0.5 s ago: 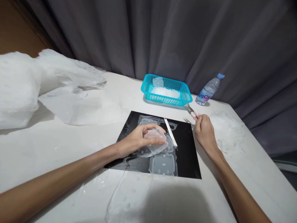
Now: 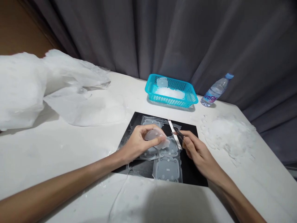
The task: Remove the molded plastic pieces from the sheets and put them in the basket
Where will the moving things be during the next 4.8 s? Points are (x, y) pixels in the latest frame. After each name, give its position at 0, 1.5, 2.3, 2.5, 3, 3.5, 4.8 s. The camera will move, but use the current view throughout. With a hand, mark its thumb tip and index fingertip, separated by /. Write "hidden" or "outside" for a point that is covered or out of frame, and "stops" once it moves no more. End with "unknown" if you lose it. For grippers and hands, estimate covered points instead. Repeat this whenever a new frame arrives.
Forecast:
translucent molded plastic piece: (156, 138) (160, 142) (160, 141) (160, 141) (160, 141) (160, 141) (178, 146)
small craft knife: (180, 134) (175, 140) (174, 140) (174, 140) (174, 139) (174, 138) (196, 142)
left hand: (167, 138)/(165, 140) (168, 142)/(167, 144) (168, 142)/(167, 143) (168, 142)/(167, 142) (168, 141)/(167, 142) (168, 141)/(167, 142) (186, 145)/(186, 145)
right hand: (185, 139)/(176, 134) (179, 142)/(171, 137) (179, 142)/(171, 137) (179, 143)/(171, 137) (179, 142)/(171, 136) (179, 142)/(171, 136) (200, 143)/(191, 138)

